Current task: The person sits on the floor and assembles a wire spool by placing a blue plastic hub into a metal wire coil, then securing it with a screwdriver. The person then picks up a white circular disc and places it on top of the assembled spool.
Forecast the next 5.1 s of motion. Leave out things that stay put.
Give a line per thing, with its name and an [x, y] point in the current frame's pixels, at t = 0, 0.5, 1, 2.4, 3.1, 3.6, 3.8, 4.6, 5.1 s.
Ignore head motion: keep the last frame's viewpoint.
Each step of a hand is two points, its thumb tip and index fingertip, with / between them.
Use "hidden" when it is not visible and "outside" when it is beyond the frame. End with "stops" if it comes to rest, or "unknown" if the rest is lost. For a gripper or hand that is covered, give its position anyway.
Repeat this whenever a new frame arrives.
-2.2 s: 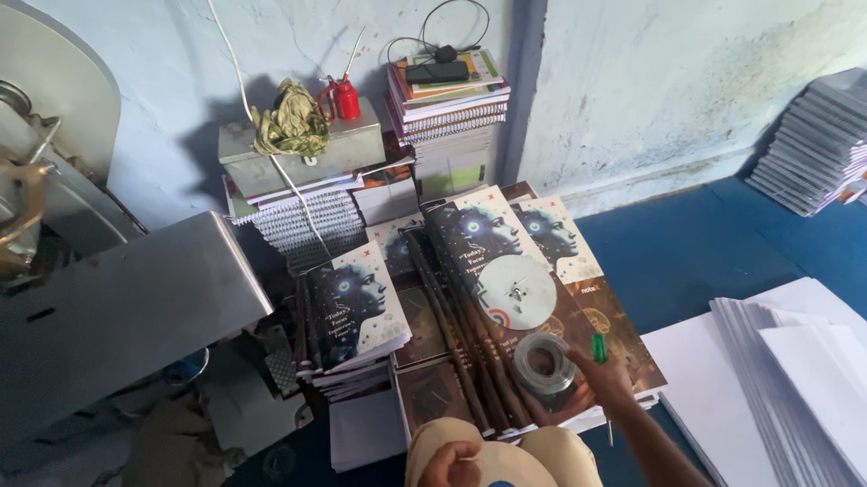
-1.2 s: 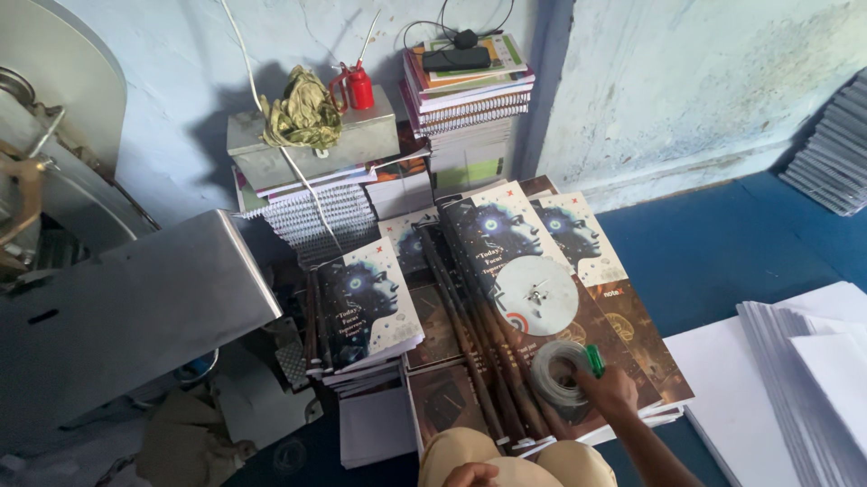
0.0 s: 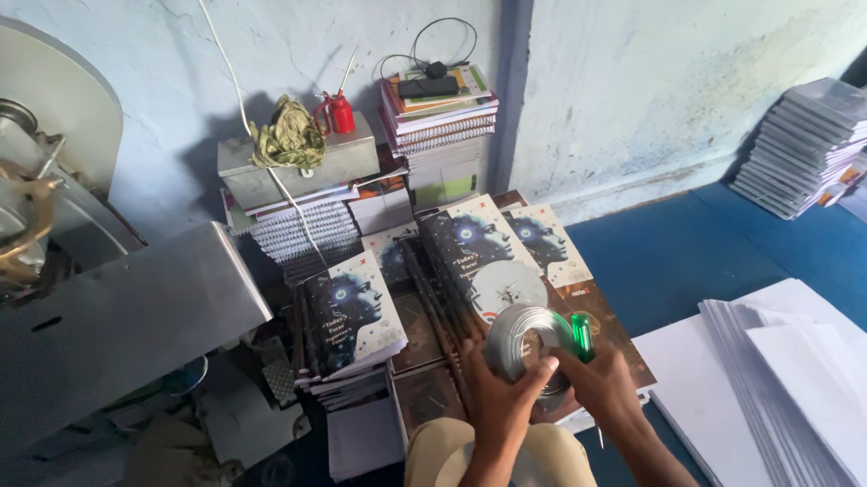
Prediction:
silver wire coil: [528, 345] [523, 369] [522, 386] [516, 481] outside outside outside [513, 478] [518, 438]
green-handled screwdriver: [585, 356] [582, 378] [584, 381] [573, 471] [555, 483] [553, 478] [551, 475] [574, 461] [587, 435]
spool base with blue hub: [500, 486] outside stops
left hand: [551, 361]/[495, 335] [526, 389]/[503, 354] [508, 406]/[508, 357] outside/[495, 463] outside/[473, 480] outside/[470, 479] outside/[469, 476] [501, 472]/[481, 445] [483, 433]/[489, 403]
right hand: [556, 354]/[564, 370] [544, 373]/[547, 381] [559, 374]/[552, 390] [545, 473]/[548, 464] outside outside [528, 486]/outside [549, 464]/[538, 482] [558, 434]/[544, 447]

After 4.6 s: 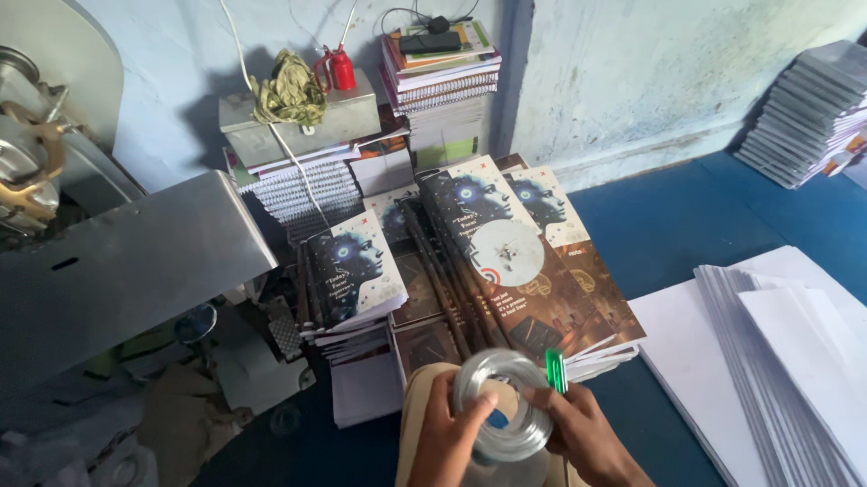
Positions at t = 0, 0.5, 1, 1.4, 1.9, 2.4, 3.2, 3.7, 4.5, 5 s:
silver wire coil: [503, 405] [508, 365] [508, 372] [520, 372] [527, 374] [508, 392] [498, 436] stops
green-handled screwdriver: [558, 388] [571, 362] [566, 352] [580, 350] [589, 353] [561, 371] [544, 411] [545, 414] [539, 410] [538, 404]
left hand: [491, 396]/[474, 377] [475, 355]/[482, 333] [472, 357]/[480, 335] [488, 357]/[494, 330] [497, 347]/[506, 340] [476, 365]/[485, 360] [477, 423]/[474, 403] [476, 433]/[470, 403] [475, 425]/[465, 398] [486, 411]/[475, 398]
right hand: [535, 390]/[525, 408] [544, 360]/[531, 374] [554, 343]/[518, 350] [561, 362]/[533, 342] [565, 355]/[542, 346] [536, 369]/[524, 385] [522, 411]/[514, 428] [518, 429]/[511, 430] [514, 424]/[510, 425] [512, 419]/[512, 412]

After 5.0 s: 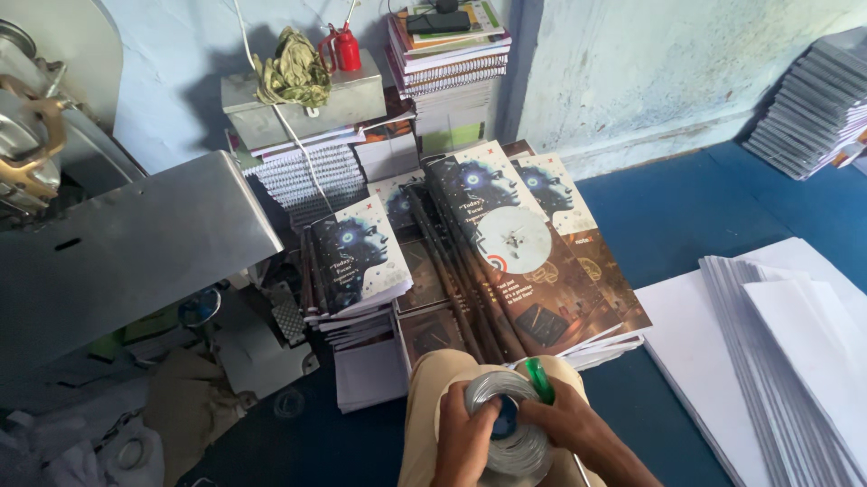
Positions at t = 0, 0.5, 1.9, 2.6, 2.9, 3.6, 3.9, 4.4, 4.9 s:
green-handled screwdriver: [546, 394] [545, 388] [555, 393] [543, 396] [539, 395] [533, 382] [548, 387] [553, 389] [540, 393]
left hand: [493, 400]/[482, 387] [492, 394]/[490, 391] [484, 380]/[489, 386] [484, 382]/[491, 386] [481, 400]/[485, 390] stops
right hand: [519, 409]/[519, 401] [527, 384]/[529, 411] [536, 406]/[537, 392] [526, 413]/[522, 399] [524, 412]/[518, 396] [520, 399]/[513, 381] [535, 399]/[528, 380] [537, 400]/[534, 384] [530, 413]/[522, 394]

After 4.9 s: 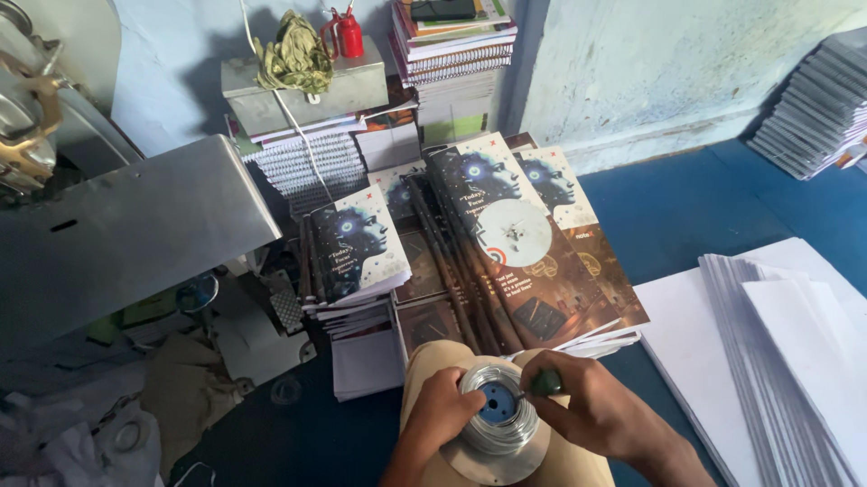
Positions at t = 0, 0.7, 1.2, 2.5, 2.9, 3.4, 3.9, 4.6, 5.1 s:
green-handled screwdriver: [540, 386] [556, 389] [559, 400] [544, 391] [564, 383] [558, 349] [539, 384] [533, 408] [537, 413]
left hand: [479, 396]/[473, 384] [477, 397]/[481, 386] [478, 391]/[484, 383] [475, 398]/[463, 383] [470, 404]/[452, 373] [471, 404]/[454, 371] [475, 401]/[455, 372] [472, 414]/[488, 376] [474, 409]/[481, 382]
right hand: [530, 406]/[522, 386] [541, 405]/[536, 391] [540, 415]/[540, 403] [526, 408]/[524, 397] [552, 399]/[550, 386] [547, 365]/[547, 361] [522, 408]/[529, 385] [523, 419]/[504, 377] [526, 428]/[510, 391]

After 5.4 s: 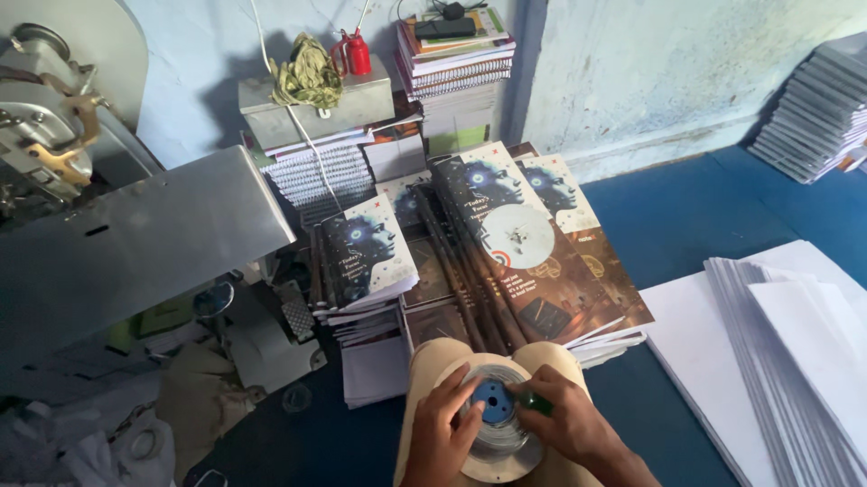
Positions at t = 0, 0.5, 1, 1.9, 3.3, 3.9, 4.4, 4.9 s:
green-handled screwdriver: [536, 402] [518, 383] [532, 378] [554, 394] [546, 399] [549, 395] stops
left hand: [481, 409]/[479, 380] [459, 402]/[455, 384] [458, 397]/[436, 369] [477, 401]/[464, 360] [464, 401]/[469, 366] [478, 395]/[485, 358] [521, 431]/[513, 372] [519, 434]/[487, 342]
right hand: [522, 416]/[508, 384] [500, 405]/[501, 373] [503, 407]/[516, 383] [522, 406]/[540, 385] [515, 409]/[517, 401] [522, 409]/[522, 399] [523, 408]/[525, 389] [516, 400]/[522, 393]

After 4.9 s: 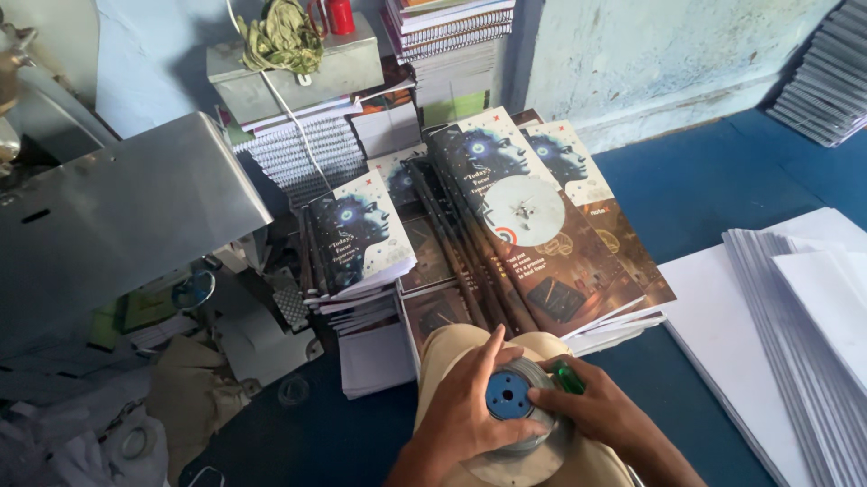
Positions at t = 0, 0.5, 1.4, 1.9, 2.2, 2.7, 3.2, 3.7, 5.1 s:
green-handled screwdriver: [572, 381] [570, 375] [568, 372] [570, 373] [567, 370] [552, 363] [562, 364] stops
left hand: [539, 432]/[499, 325] [543, 439]/[500, 328] [479, 384]/[497, 347] [481, 390]/[506, 363] [488, 389]/[500, 357] [504, 428]/[480, 347] [509, 425]/[492, 359] [478, 385]/[492, 371] [502, 358]/[501, 365]
right hand: [534, 391]/[540, 381] [533, 381]/[543, 383] [530, 381]/[540, 382] [532, 389]/[539, 375] [529, 385]/[539, 375] [517, 380]/[525, 366] [533, 384]/[536, 370] [531, 388]/[533, 368] [535, 385]/[539, 377]

